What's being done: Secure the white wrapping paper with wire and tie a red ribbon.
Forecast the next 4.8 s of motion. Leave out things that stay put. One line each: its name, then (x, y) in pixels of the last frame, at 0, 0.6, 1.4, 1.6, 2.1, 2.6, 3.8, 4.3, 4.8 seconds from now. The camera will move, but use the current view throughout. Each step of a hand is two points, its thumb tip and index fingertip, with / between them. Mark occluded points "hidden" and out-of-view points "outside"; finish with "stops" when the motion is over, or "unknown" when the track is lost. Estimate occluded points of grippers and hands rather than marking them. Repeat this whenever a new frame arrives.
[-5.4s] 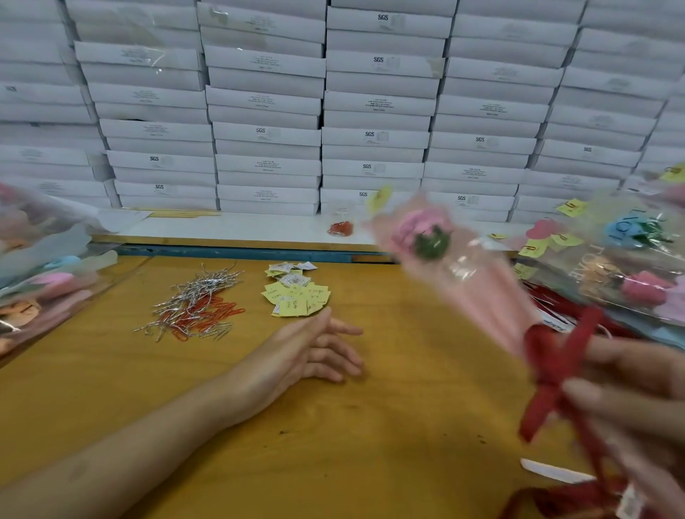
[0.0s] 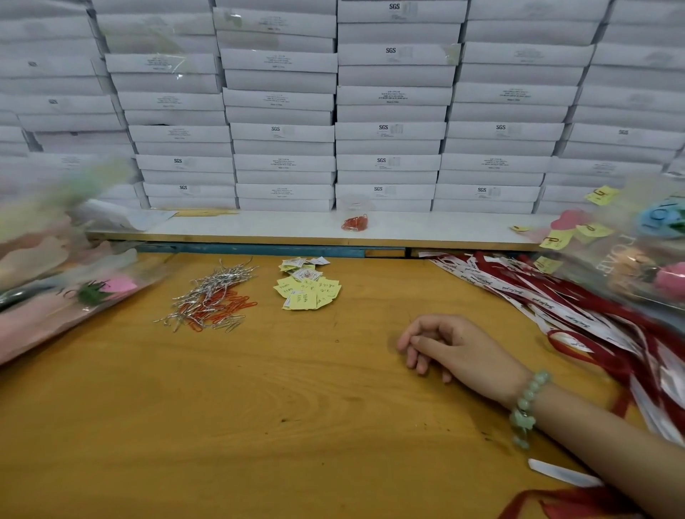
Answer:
blue rose in white paper and clear sleeve: hidden (297, 342) (369, 347) (368, 354) (378, 358) (372, 354) (381, 355) stops
right hand: (411, 338)/(398, 349) (411, 338)/(398, 349) (389, 324)/(388, 324) (391, 330)/(389, 325) (391, 336)/(382, 328) (387, 339)/(371, 333) (386, 346)/(378, 331) (385, 350)/(383, 339) (387, 359)/(381, 351)

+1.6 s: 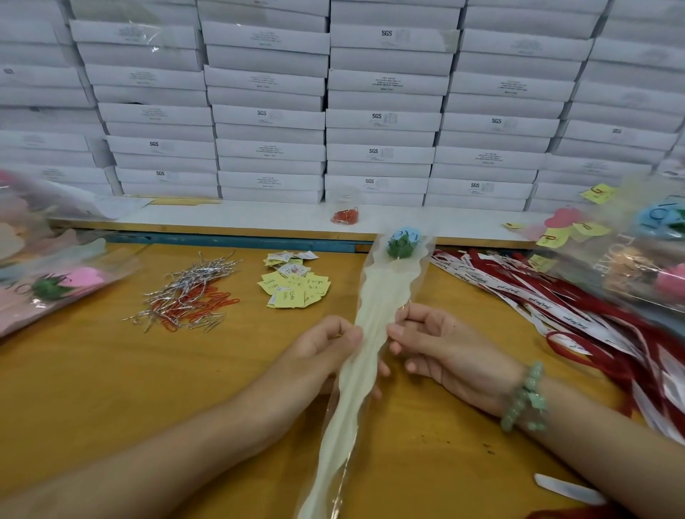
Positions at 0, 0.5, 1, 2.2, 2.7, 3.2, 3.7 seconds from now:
blue rose in white paper and clear sleeve: (362, 358) (373, 364) (367, 359) (377, 360) stops
left hand: (367, 332)/(373, 346) (371, 354)/(390, 358) (380, 369)/(378, 353) (378, 366)/(376, 367) (382, 362)/(375, 372) (370, 365)/(363, 378) (374, 365)/(372, 378)
right hand: (387, 332)/(385, 327) (387, 339)/(376, 330) (383, 343)/(365, 335) (382, 350)/(374, 335) (380, 355)/(379, 343) (383, 365)/(376, 356) (381, 372)/(386, 333)

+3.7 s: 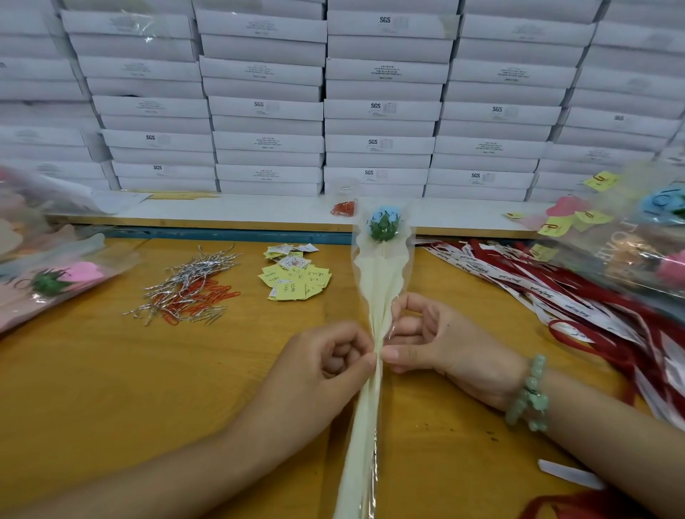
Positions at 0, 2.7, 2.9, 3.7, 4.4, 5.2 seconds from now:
blue rose in white paper and clear sleeve: (377, 353) hidden (369, 369) (375, 364) (361, 345) (368, 342)
silver wire twist tie: hidden (179, 249) (256, 239) (370, 317) (364, 346) (369, 343)
right hand: (383, 361)/(388, 323) (192, 261)/(185, 243) (262, 247)/(257, 235) (386, 316)/(385, 307) (370, 350)/(379, 339) (378, 356)/(369, 346)

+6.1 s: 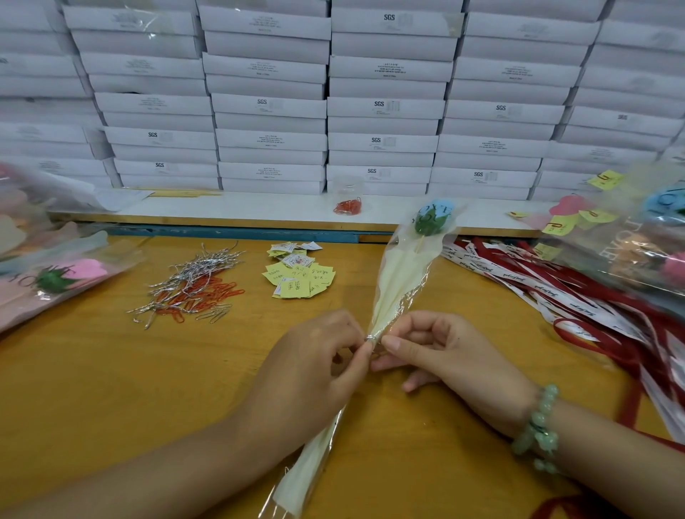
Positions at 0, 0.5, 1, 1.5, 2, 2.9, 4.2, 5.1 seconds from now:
blue rose in white paper and clear sleeve: (371, 339) (371, 340) (371, 339) (364, 337) (369, 339) (369, 339) (377, 349) (369, 354)
left hand: (372, 341)/(372, 362) (381, 339)/(371, 364) (376, 339)/(379, 360) (365, 334)/(370, 353) (370, 337)/(373, 358) (370, 337)/(375, 359) (385, 354)/(365, 376) (381, 369)/(335, 390)
right hand: (381, 342)/(380, 346) (377, 354)/(381, 356) (378, 350)/(383, 341) (372, 370)/(369, 347) (377, 352)/(378, 346) (378, 345)/(376, 352) (387, 314)/(371, 336) unknown

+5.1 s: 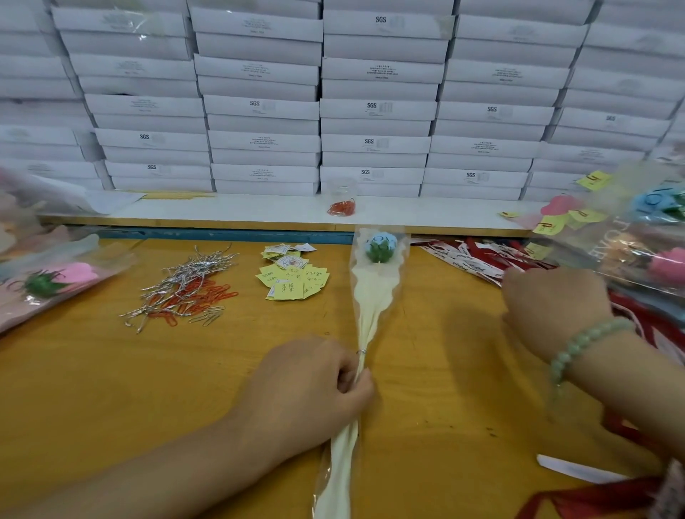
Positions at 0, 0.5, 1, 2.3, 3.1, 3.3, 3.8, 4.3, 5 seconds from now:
blue rose in white paper and clear sleeve: (362, 355) (375, 363) (375, 362) (375, 362) (375, 362) (378, 362) (366, 356) (355, 345) (359, 374)
silver wire twist tie: (362, 353) (375, 361) hidden (376, 359) (376, 359) (378, 359) (367, 351) (357, 338) (359, 372)
red ribbon: hidden (490, 311) (410, 373) (378, 337) (441, 307) (443, 301) (441, 303) (393, 354) (378, 358)
left hand: (374, 370)/(329, 391) (389, 371)/(347, 399) (387, 363)/(390, 286) (372, 335)/(375, 338) (371, 366)/(362, 360) (371, 365)/(372, 361) (362, 367)/(372, 364) (358, 349)/(358, 350) (334, 306)/(324, 230)

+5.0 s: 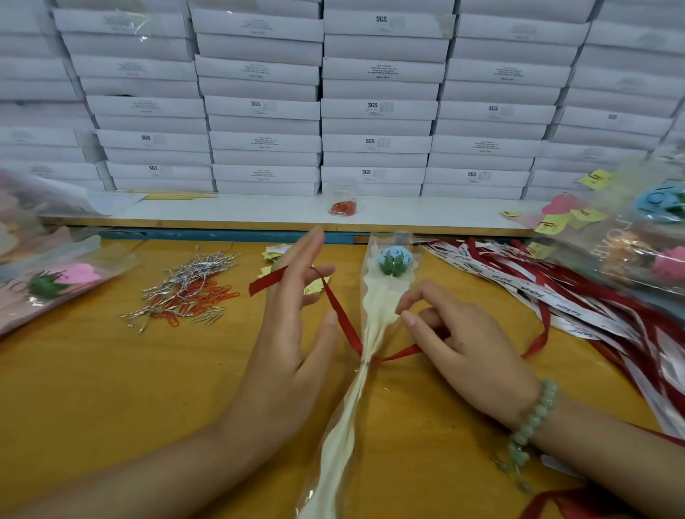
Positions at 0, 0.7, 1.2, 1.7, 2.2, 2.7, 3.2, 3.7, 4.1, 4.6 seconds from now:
red ribbon: (380, 358) (402, 368) (412, 353) (412, 356) (390, 362) (369, 337) (370, 378) (364, 372) (382, 388) (372, 386)
left hand: (336, 306)/(325, 231) (397, 366)/(434, 306) (397, 368)/(435, 308) (386, 354)/(410, 324) (359, 333)/(390, 297) (388, 346)/(402, 322) (366, 329)/(386, 315) (367, 339)/(385, 328) (385, 357)/(399, 345) (367, 346)/(383, 336)
right hand: (402, 316)/(395, 320) (371, 378)/(376, 386) (408, 307)/(388, 324) (451, 262)/(412, 279) (466, 262)/(456, 256) (442, 273)/(418, 245) (382, 331)/(377, 334) (368, 368)/(374, 338) (375, 359)/(378, 351) (371, 360)/(388, 349)

